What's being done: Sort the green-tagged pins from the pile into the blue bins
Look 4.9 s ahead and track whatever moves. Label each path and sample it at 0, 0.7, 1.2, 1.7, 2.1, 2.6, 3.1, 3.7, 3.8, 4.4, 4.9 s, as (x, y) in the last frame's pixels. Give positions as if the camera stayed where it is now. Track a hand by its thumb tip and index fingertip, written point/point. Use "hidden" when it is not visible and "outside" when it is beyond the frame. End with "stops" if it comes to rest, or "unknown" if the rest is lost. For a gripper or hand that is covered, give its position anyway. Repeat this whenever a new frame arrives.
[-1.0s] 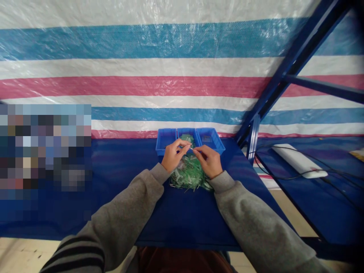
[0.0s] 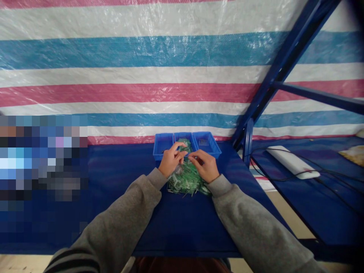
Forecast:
small thin pin: (187, 156) (189, 154) (191, 151) (186, 156) (190, 154) (190, 152) (188, 155) (192, 150) stops
left hand: (188, 153)/(187, 148) (187, 152)/(186, 156) (184, 149)/(187, 148) (188, 152)/(185, 153) (189, 154)/(187, 152) (184, 148)/(185, 149) (188, 154)/(187, 152) (183, 146)/(178, 149) (182, 146)/(178, 149) (186, 151)/(189, 148) (189, 155)/(188, 152)
right hand: (191, 158)/(189, 158) (192, 156)/(191, 158) (196, 153)/(192, 153) (190, 159)/(188, 158) (193, 156)/(191, 157) (195, 155)/(191, 155) (191, 157)/(189, 157) (197, 153)/(192, 154) stops

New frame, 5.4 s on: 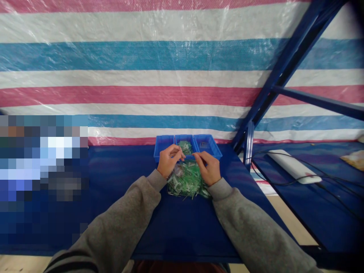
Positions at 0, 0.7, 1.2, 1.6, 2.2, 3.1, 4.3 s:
left hand: (184, 151)/(184, 153) (190, 157)/(189, 154) (185, 150)/(182, 152) (188, 155)/(191, 154) (190, 156)/(189, 152) (188, 155)/(188, 155) (168, 139)/(169, 135)

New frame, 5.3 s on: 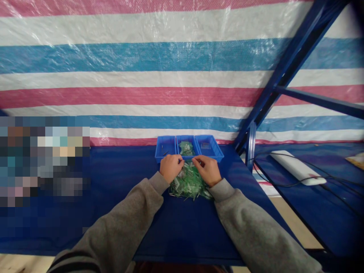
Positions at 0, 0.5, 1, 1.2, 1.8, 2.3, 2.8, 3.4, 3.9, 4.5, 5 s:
left hand: (184, 161)/(182, 163) (185, 150)/(184, 152) (190, 157)/(187, 153) (190, 159)/(188, 156) (189, 157)/(189, 158) (187, 151)/(188, 154) (190, 156)/(188, 154) (191, 158)/(189, 159) (191, 161)/(189, 162) (191, 157)/(190, 157) (189, 153)/(188, 153)
right hand: (193, 160)/(193, 163) (194, 158)/(193, 155) (194, 160)/(197, 164) (193, 160)/(195, 164) (194, 159)/(194, 162) (197, 159)/(193, 157) (199, 158)/(194, 153) (196, 158)/(195, 160) (199, 158)/(196, 153) (196, 158)/(195, 157) (198, 160)/(194, 157)

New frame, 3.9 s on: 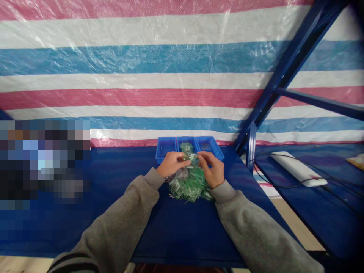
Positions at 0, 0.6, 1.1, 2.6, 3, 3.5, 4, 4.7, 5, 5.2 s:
left hand: (192, 162)/(189, 163) (192, 158)/(191, 158) (190, 154)/(189, 154) (190, 154)/(187, 163) (193, 159)/(191, 152) (192, 157)/(191, 156) (187, 151)/(187, 152) (187, 151)/(185, 162) (191, 158)/(189, 155) (189, 155)/(186, 150)

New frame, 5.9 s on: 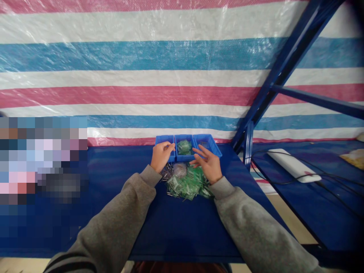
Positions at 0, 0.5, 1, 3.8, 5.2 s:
small clear purplish bag: (180, 170) (181, 168) (186, 160) (180, 156) (187, 159)
left hand: (175, 144)/(175, 151) (182, 171)/(179, 165) (187, 157)/(184, 157) (184, 150)/(183, 151) (189, 157)/(190, 158)
right hand: (196, 155)/(197, 145) (194, 157)/(191, 156) (191, 159)/(189, 154) unknown

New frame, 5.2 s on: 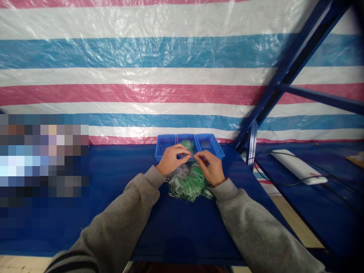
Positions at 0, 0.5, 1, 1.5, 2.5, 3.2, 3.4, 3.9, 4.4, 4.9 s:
small clear purplish bag: (191, 159) (191, 159) (191, 158) (190, 155) (190, 156) (190, 155) (191, 158) (187, 159) (201, 147) (208, 146)
left hand: (192, 157)/(193, 158) (191, 157)/(190, 158) (190, 157)/(190, 157) (188, 150)/(186, 152) (189, 150)/(190, 155) (189, 152)/(188, 150) (189, 155)/(190, 155) (185, 158)/(180, 150) (174, 152)/(177, 154) (178, 156)/(180, 158)
right hand: (197, 158)/(195, 159) (196, 159)/(194, 159) (196, 158)/(195, 160) (197, 159)/(193, 153) (198, 157)/(196, 157) (197, 158)/(194, 154) (196, 158)/(194, 159) (192, 164)/(187, 158) (202, 152)/(202, 150) (193, 163)/(194, 163)

